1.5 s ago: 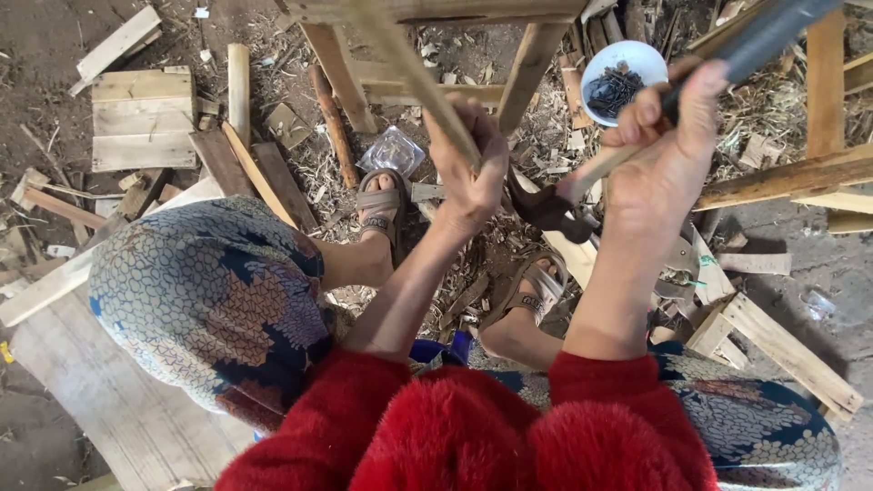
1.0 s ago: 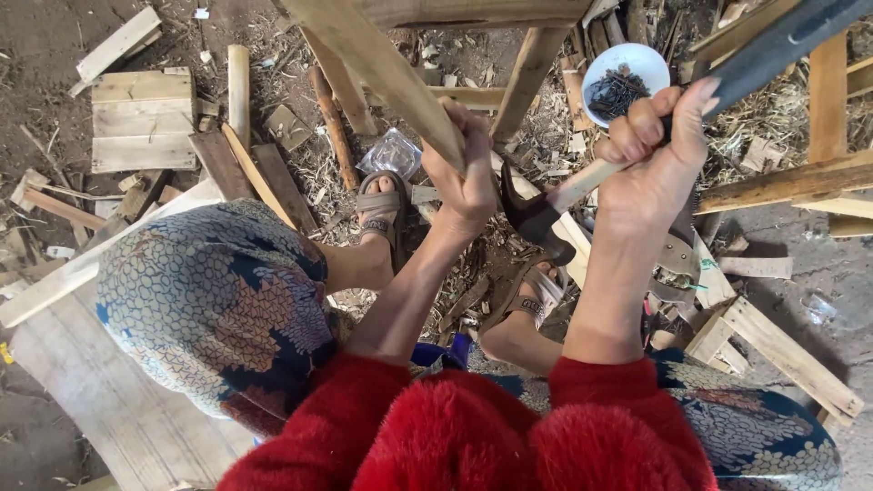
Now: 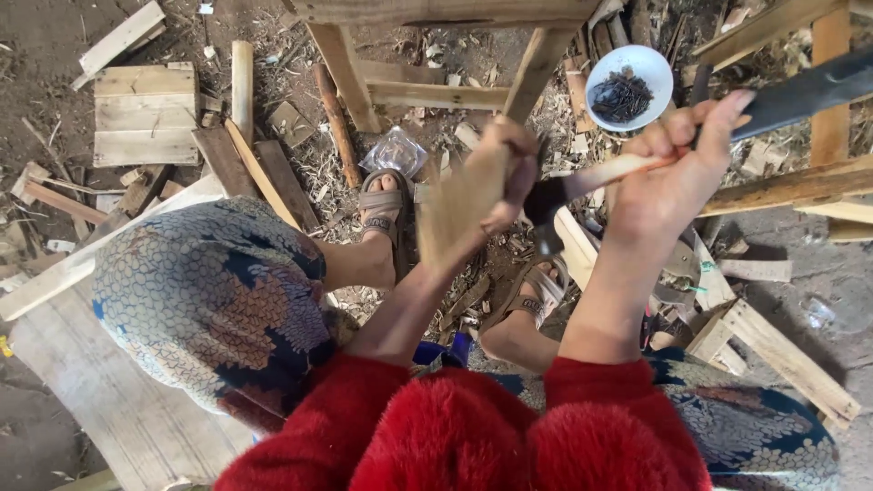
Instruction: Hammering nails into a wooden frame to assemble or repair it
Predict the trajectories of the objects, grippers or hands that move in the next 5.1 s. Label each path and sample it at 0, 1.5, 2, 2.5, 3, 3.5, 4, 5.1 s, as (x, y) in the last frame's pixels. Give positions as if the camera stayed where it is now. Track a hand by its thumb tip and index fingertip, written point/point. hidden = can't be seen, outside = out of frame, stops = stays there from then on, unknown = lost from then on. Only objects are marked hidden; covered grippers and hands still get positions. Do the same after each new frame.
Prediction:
claw hammer with black grip: (671, 147) (707, 182) (711, 198) (782, 230) (770, 208) (704, 164) (669, 158) (655, 155)
short wooden slat with nails: (464, 198) (463, 98) (527, 105) (613, 103) (649, 112) (594, 164) (563, 176) (530, 235)
left hand: (497, 162)/(497, 152) (504, 171)/(502, 162) (559, 150)/(555, 146) (617, 145)/(602, 142) (650, 156)/(626, 167) (552, 178)/(570, 151) (556, 180)/(580, 132) (560, 154)/(591, 126)
right hand: (750, 106)/(712, 119) (826, 177)/(776, 205) (819, 184)/(772, 214) (833, 194)/(808, 239) (834, 168)/(786, 185) (688, 153)/(669, 133) (661, 157)/(635, 141) (615, 121)/(623, 120)

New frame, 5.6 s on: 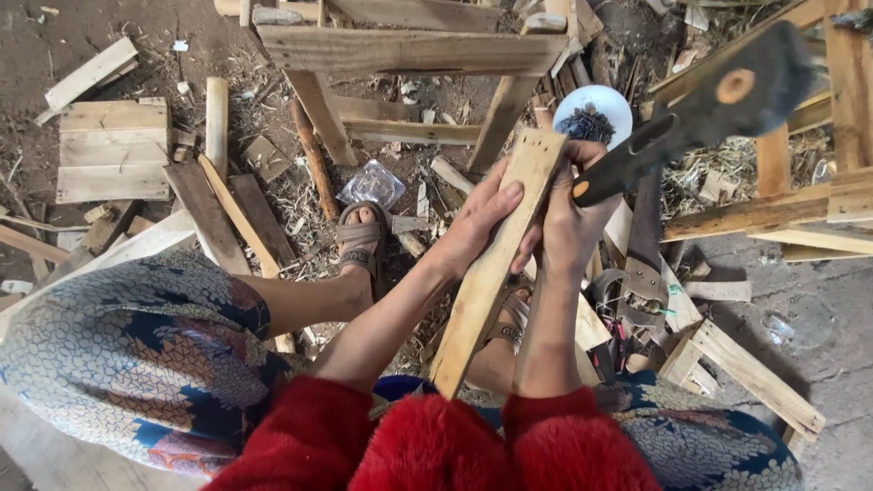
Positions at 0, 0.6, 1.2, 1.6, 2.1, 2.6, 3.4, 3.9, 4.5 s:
claw hammer with black grip: (584, 188) (572, 180) (624, 188) (637, 166) (596, 161) (660, 178) (606, 177) (574, 237) (571, 245)
short wooden slat with nails: (496, 259) (478, 247) (456, 219) (461, 228) (460, 267) (474, 211) (448, 185) (413, 54) (459, 19)
left hand: (519, 187)/(540, 150) (509, 183)/(531, 158) (489, 161)/(497, 134) (496, 190)/(508, 152) (521, 225)/(533, 196) (493, 179)/(498, 136) (515, 199)/(516, 132) (515, 90)/(544, 32) (553, 50)/outside
right hand: (566, 148)/(558, 152) (552, 147)/(543, 150) (643, 136)/(644, 154) (655, 120)/(637, 160) (606, 100)/(601, 123) (755, 128)/(695, 168) (624, 145)/(609, 165) (553, 236)/(556, 217) (568, 213)/(560, 225)

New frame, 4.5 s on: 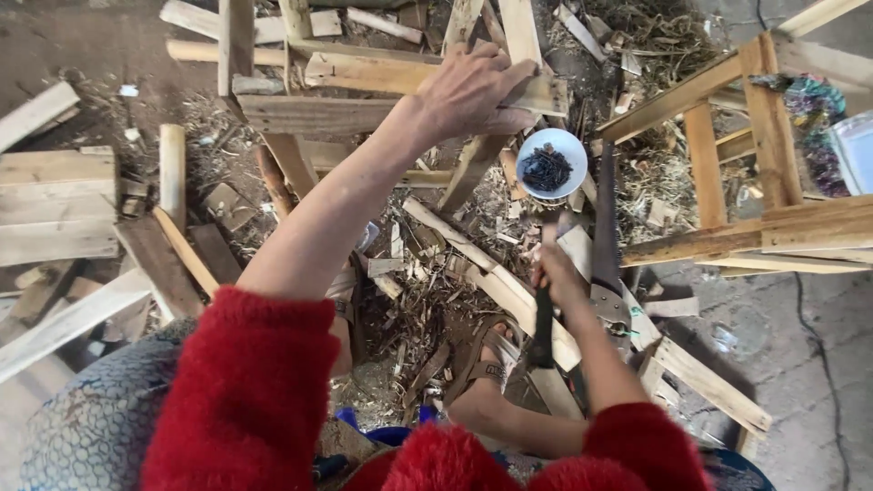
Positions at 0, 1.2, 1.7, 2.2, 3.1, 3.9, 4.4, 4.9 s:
claw hammer with black grip: (546, 280) (710, 39) (726, 5) (739, 74) (714, 135) (715, 202) (775, 177) (823, 160)
short wooden slat with nails: (436, 82) (444, 80) (448, 84) (449, 83) (448, 85) (587, 42) (543, 192) (544, 215)
left hand: (526, 112)/(531, 64) (546, 127)/(516, 95) (549, 122)/(514, 99) (552, 126)/(517, 98) (549, 122)/(520, 94) (628, 34)/outside (603, 133)/(611, 107) (606, 161)/(610, 150)
right hand: (540, 249)/(534, 261) (674, 37)/(671, 18) (675, 18)/(675, 7) (691, 55)/(693, 32) (683, 93)/(687, 94) (675, 196)/(690, 207) (811, 131)/(761, 186) outside/(832, 157)

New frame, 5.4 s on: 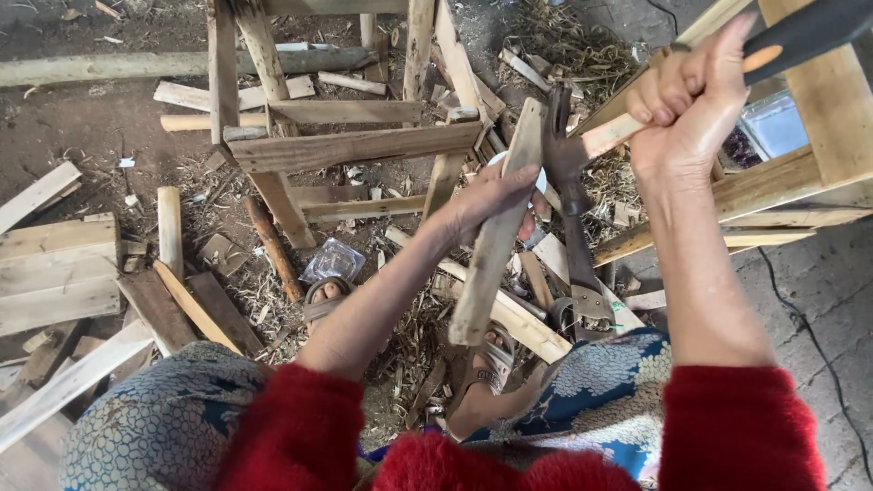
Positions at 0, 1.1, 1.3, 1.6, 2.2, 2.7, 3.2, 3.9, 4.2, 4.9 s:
claw hammer with black grip: (668, 106) (653, 208) (633, 210) (623, 245) (609, 246) (580, 234) (567, 236) (528, 271) (506, 293) (565, 200)
short wooden slat with nails: (499, 221) (495, 213) (498, 203) (484, 238) (536, 187) (501, 197) (458, 157) (398, 105) (391, 87) (394, 100)
left hand: (538, 170)/(542, 168) (526, 184)/(523, 181) (532, 190)/(526, 188) (500, 225)/(496, 223) (564, 181)/(560, 135) (519, 209)/(525, 155) (471, 144)/(539, 120) (460, 107)/(465, 79) (465, 85)/(458, 89) (460, 88)/(450, 114)
right hand: (745, 27)/(695, 98) (710, 170)/(674, 215) (659, 165)/(645, 212) (640, 208)/(630, 244) (620, 214)/(611, 252) (602, 208)/(575, 239) (574, 208)/(561, 232) (534, 258)/(518, 254) (498, 277)/(505, 274) (562, 181)/(550, 188)

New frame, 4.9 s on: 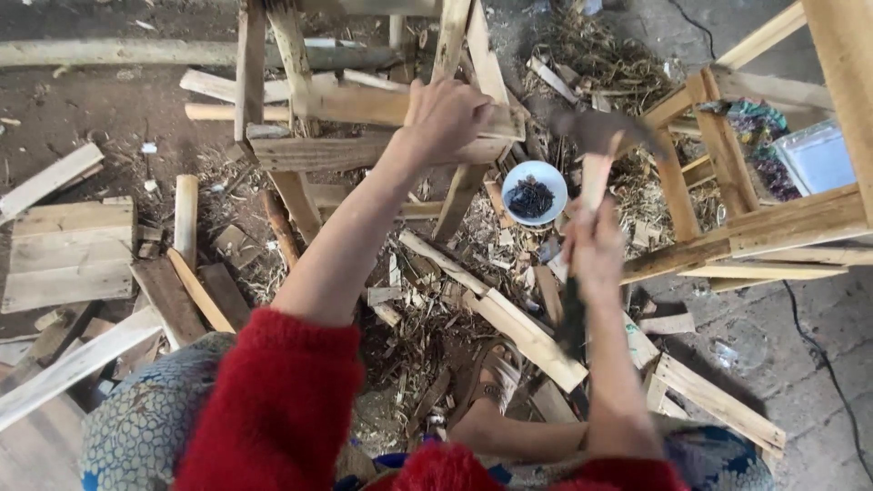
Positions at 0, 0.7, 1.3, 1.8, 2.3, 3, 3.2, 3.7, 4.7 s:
claw hammer with black grip: (587, 225) (644, 185) (637, 182) (623, 147) (636, 143) (647, 180) (629, 188) (626, 190) (705, 202)
short wooden slat with nails: (416, 109) (419, 109) (421, 119) (418, 119) (418, 120) (423, 121) (419, 119) (421, 120) (532, 129)
left hand: (485, 101)/(472, 126) (503, 112)/(481, 119) (502, 120)/(475, 124) (494, 112)/(474, 127) (500, 114)/(477, 127) (504, 130)/(479, 122) (504, 129)/(480, 122) (504, 131)/(478, 125) (596, 115)/(641, 27)
right hand: (585, 205)/(572, 211) (623, 162)/(626, 167) (603, 157)/(609, 157) (580, 134)/(612, 140) (583, 133)/(629, 134) (623, 156)/(626, 168) (611, 163)/(616, 163) (608, 165)/(604, 178) (706, 182)/(665, 184)

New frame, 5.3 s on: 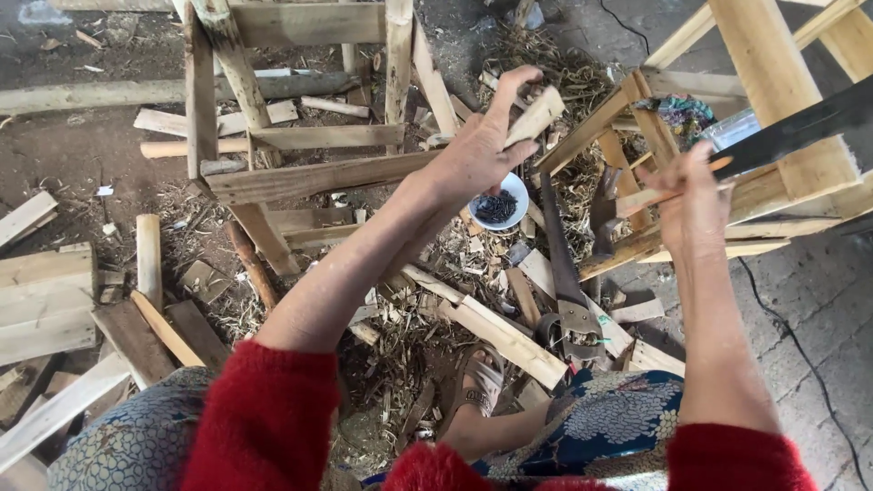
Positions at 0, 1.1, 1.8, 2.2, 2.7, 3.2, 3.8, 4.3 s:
claw hammer with black grip: (679, 184) (691, 174) (691, 184) (712, 214) (707, 218) (684, 219) (653, 218) (647, 224)
short wooden slat with nails: (477, 175) (496, 266) (492, 260) (507, 258) (508, 253) (518, 241) (476, 236) (484, 243)
left hand: (529, 152)/(535, 77) (553, 227)/(549, 178) (523, 229)/(539, 200) (516, 227)/(539, 211) (525, 239)/(540, 222) (523, 230)/(532, 185) (509, 212)/(497, 186) (505, 215)/(504, 174)
right hand: (705, 139)/(684, 179) (752, 121)/(706, 173) (755, 130)/(726, 184) (820, 187)/(767, 226) (801, 187)/(756, 233) (758, 170)/(720, 227) (714, 166)/(691, 216) (691, 173)/(672, 224)

